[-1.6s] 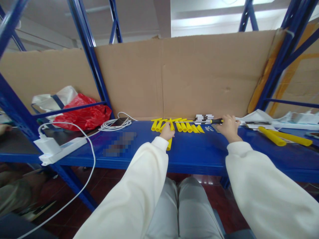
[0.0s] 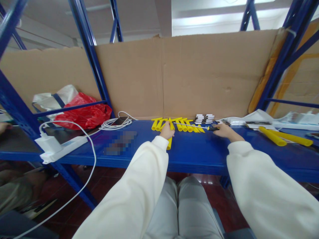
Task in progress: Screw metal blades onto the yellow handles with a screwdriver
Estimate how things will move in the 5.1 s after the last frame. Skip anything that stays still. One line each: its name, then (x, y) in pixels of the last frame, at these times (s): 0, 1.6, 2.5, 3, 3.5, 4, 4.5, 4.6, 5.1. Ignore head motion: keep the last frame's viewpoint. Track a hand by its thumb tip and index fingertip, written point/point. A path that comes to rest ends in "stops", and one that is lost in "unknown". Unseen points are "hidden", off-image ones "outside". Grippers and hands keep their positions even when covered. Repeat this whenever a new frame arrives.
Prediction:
black and yellow screwdriver: (207, 128) hidden (208, 122) stops

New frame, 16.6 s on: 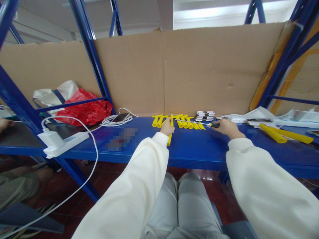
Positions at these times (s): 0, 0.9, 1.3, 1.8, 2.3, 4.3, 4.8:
black and yellow screwdriver: (209, 125) (209, 124) (209, 125) (209, 123) (209, 121) (210, 129) (208, 131)
left hand: (174, 129)/(173, 120) (173, 129)/(173, 120) (173, 129)/(173, 120) (172, 129)/(173, 120) (172, 128)/(172, 120) (175, 127)/(172, 117) (171, 125)/(168, 114)
right hand: (213, 127)/(213, 126) (213, 127)/(212, 126) (214, 127)/(214, 125) (214, 125)/(213, 123) (215, 125)/(212, 121) (215, 131)/(214, 128) (213, 134)/(210, 132)

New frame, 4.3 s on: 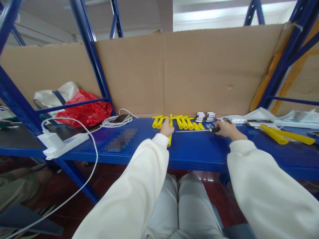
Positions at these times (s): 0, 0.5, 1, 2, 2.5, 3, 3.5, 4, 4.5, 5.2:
yellow T-shaped plastic handle: (171, 129) (169, 127) (169, 126) (170, 125) (169, 125) (168, 124) (169, 124) (169, 124) (169, 124) (198, 129)
left hand: (175, 128)/(172, 118) (171, 126)/(169, 114) (173, 124)/(169, 111) (170, 123)/(168, 110) (169, 123)/(167, 111) (168, 123)/(166, 111) (169, 122)/(166, 110) (169, 123)/(167, 111) (170, 122)/(167, 109) (204, 123)/(200, 118)
right hand: (216, 131)/(214, 129) (214, 135)/(210, 133) (185, 132)/(183, 132) (171, 131)/(170, 129) (172, 131)/(170, 128) (172, 130)/(171, 129) (179, 126)/(172, 125) (177, 128)/(173, 132) (188, 121)/(184, 120) (215, 126)/(213, 126)

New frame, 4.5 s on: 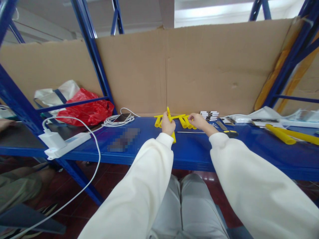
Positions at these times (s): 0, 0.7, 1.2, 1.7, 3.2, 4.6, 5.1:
yellow T-shaped plastic handle: (171, 123) (200, 128) (199, 124) (198, 121) (181, 126) stops
left hand: (173, 121)/(169, 108) (207, 122)/(203, 117) unknown
right hand: (190, 120)/(186, 120) (218, 125)/(216, 125) (224, 118)/(222, 118) unknown

